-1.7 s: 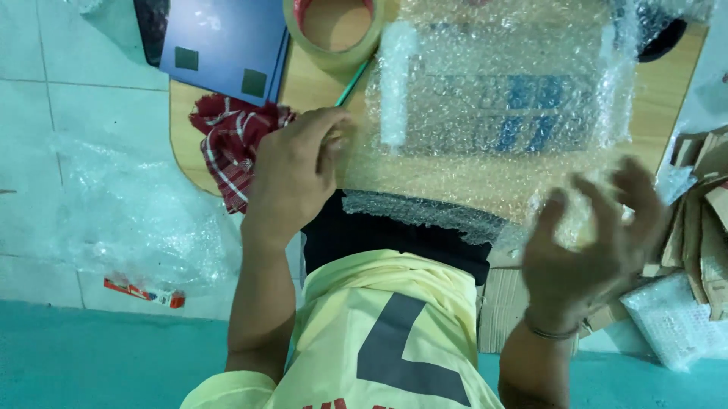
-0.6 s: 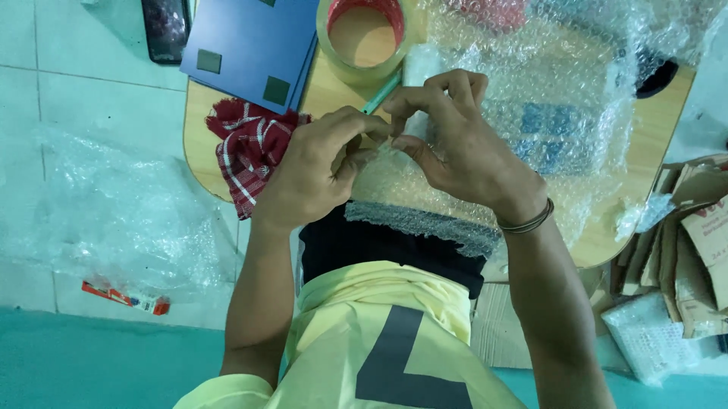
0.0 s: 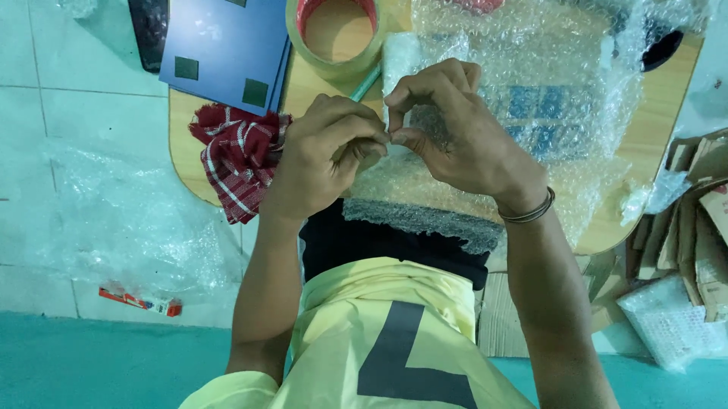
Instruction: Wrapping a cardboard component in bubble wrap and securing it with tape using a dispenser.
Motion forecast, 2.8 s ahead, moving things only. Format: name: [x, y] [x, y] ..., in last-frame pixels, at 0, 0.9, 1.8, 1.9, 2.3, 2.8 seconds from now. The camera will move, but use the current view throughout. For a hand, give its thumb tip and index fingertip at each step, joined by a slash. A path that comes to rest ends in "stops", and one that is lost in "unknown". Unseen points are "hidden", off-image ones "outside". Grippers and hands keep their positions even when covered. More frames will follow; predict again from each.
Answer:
bubble wrap sheet: [500, 125] [504, 128] [487, 85] stops
left hand: [380, 147]/[384, 140] [337, 155]/[347, 152] [632, 201]/[626, 190] [616, 191]/[618, 180] [622, 175]/[635, 162] [635, 181]/[625, 190]
right hand: [391, 141]/[390, 99] [398, 126]/[404, 106] [407, 148]/[407, 109] [414, 144]/[412, 105] [401, 135]/[408, 87] [397, 136]/[403, 89]

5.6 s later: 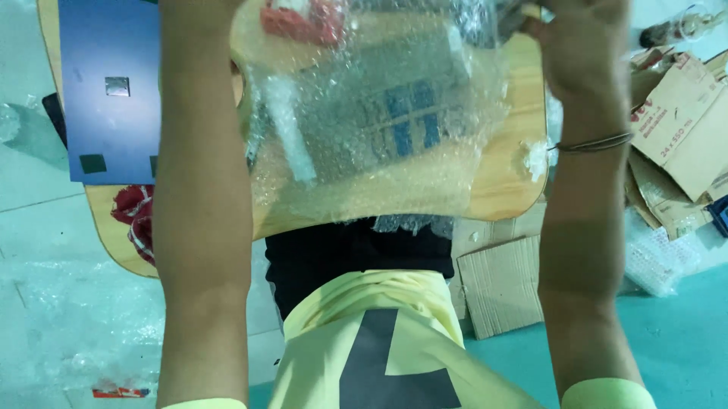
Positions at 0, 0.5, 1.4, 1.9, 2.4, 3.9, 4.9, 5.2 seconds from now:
cardboard package with blue print and padded ends: [373, 108] [373, 108] [370, 115] [374, 121] [372, 130] [377, 161] [380, 171] [355, 158]
bubble wrap sheet: [375, 102] [382, 102] [397, 102] [409, 92] [408, 93] [376, 53] stops

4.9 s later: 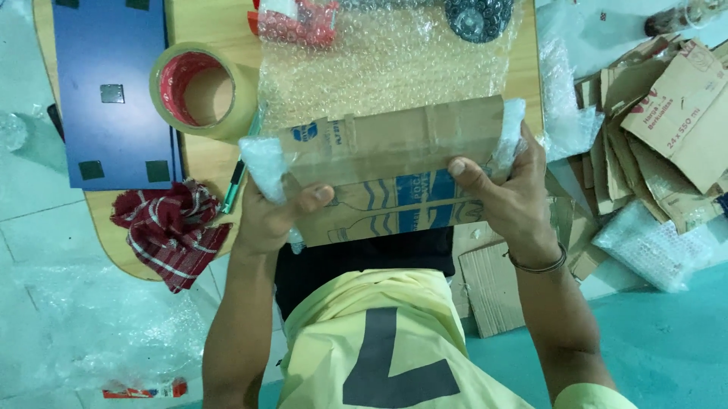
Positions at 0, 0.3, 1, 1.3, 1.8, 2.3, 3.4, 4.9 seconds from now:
cardboard package with blue print and padded ends: [389, 170] [365, 158] [351, 162] [365, 171] [388, 118] [373, 127] [386, 129] [380, 122]
bubble wrap sheet: [384, 62] [384, 62] [384, 62] [384, 62] [384, 62] [384, 62] [384, 62] [378, 109]
left hand: [322, 200]/[310, 159] [287, 194]/[276, 142] [273, 197]/[259, 140] [283, 184]/[288, 178] [321, 139]/[272, 59] [316, 146]/[254, 86] [334, 143]/[289, 109] [349, 186]/[347, 184]
right hand: [450, 161]/[464, 137] [495, 152]/[470, 159] [520, 158]/[468, 166] [472, 148]/[479, 176] [496, 114]/[483, 119] [476, 128]/[479, 118] [478, 123]/[511, 97] [435, 182]/[442, 181]

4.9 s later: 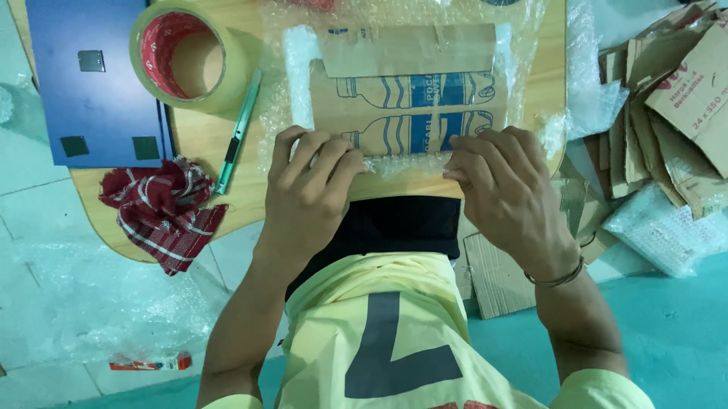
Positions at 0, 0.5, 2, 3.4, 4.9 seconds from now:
bubble wrap sheet: [400, 62] [398, 67] [393, 58] [409, 22] [389, 42]
left hand: [358, 160]/[357, 157] [346, 156]/[354, 152] [323, 165]/[338, 130] [240, 127]/[223, 121] [17, 195]/outside
right hand: [449, 160]/[457, 158] [447, 154]/[455, 146] [381, 121]/[406, 117] [370, 126]/[431, 112] [513, 154]/[535, 90]

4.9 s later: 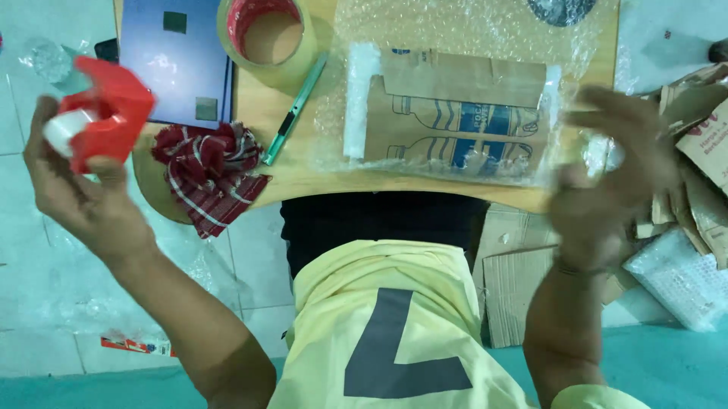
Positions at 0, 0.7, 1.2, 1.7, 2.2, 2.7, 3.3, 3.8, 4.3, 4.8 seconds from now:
bubble wrap sheet: [466, 51] [466, 51] [466, 51] [466, 51] [450, 67] [455, 75] [459, 57] stops
red tape dispenser: [105, 114] [154, 150] [167, 165] [155, 172] [191, 150] [414, 192] [392, 144] [400, 155] [412, 155] [411, 160]
small wooden table: [370, 91] [361, 96] stops
left hand: [102, 151]/[57, 111] [123, 176]/[147, 162] [138, 191]/[152, 178] [138, 211]/[137, 199] [171, 186]/[159, 148] [372, 207]/[399, 175] [353, 145]/[371, 130] [394, 185]/[394, 140] [394, 197]/[396, 145] [389, 191]/[396, 141]
right hand: [562, 163]/[579, 113] [616, 112]/[583, 138] [597, 121]/[580, 147] [434, 238]/[459, 166] [435, 174]/[443, 171] [432, 163]/[444, 154] [470, 132]/[471, 114] [437, 159]/[442, 155] [473, 179]/[481, 188] [481, 170]/[482, 189]

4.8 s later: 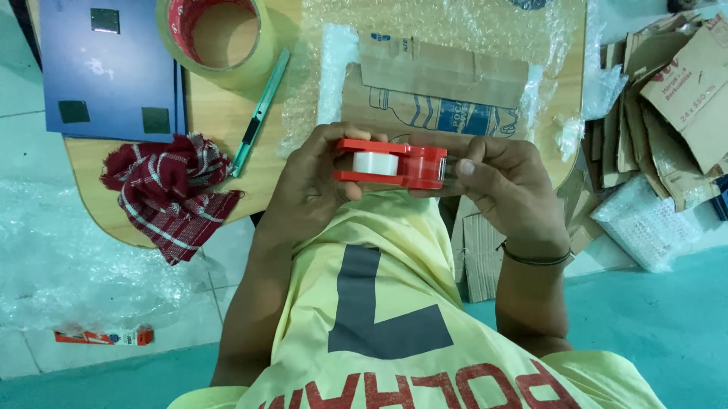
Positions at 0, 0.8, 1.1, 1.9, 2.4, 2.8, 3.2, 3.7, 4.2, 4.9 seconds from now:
red tape dispenser: [390, 165] [392, 168] [388, 168] [193, 153] [79, 87] [85, 77] stops
strip of clear tape: [453, 169] [449, 174] [448, 176] [401, 150] [413, 162] [407, 177] [412, 176] [362, 171] [373, 153] [369, 128]
left hand: [365, 192]/[369, 130] [358, 196]/[368, 134] [357, 198]/[368, 136] [173, 195]/[157, 125] [111, 114]/[33, 92] [318, 195]/[264, 150] [411, 164]/[408, 156] [343, 196]/[325, 172] [361, 161]/[354, 152] [346, 125]/[354, 122]
right hand: [464, 160]/[464, 181] [446, 164]/[445, 176] [446, 170]/[444, 175] [512, 132]/[461, 159] [428, 169]/[422, 155] [413, 177]/[446, 95] [416, 184]/[451, 99] [371, 166]/[386, 125] [383, 154]/[389, 132] [380, 155]/[393, 137]

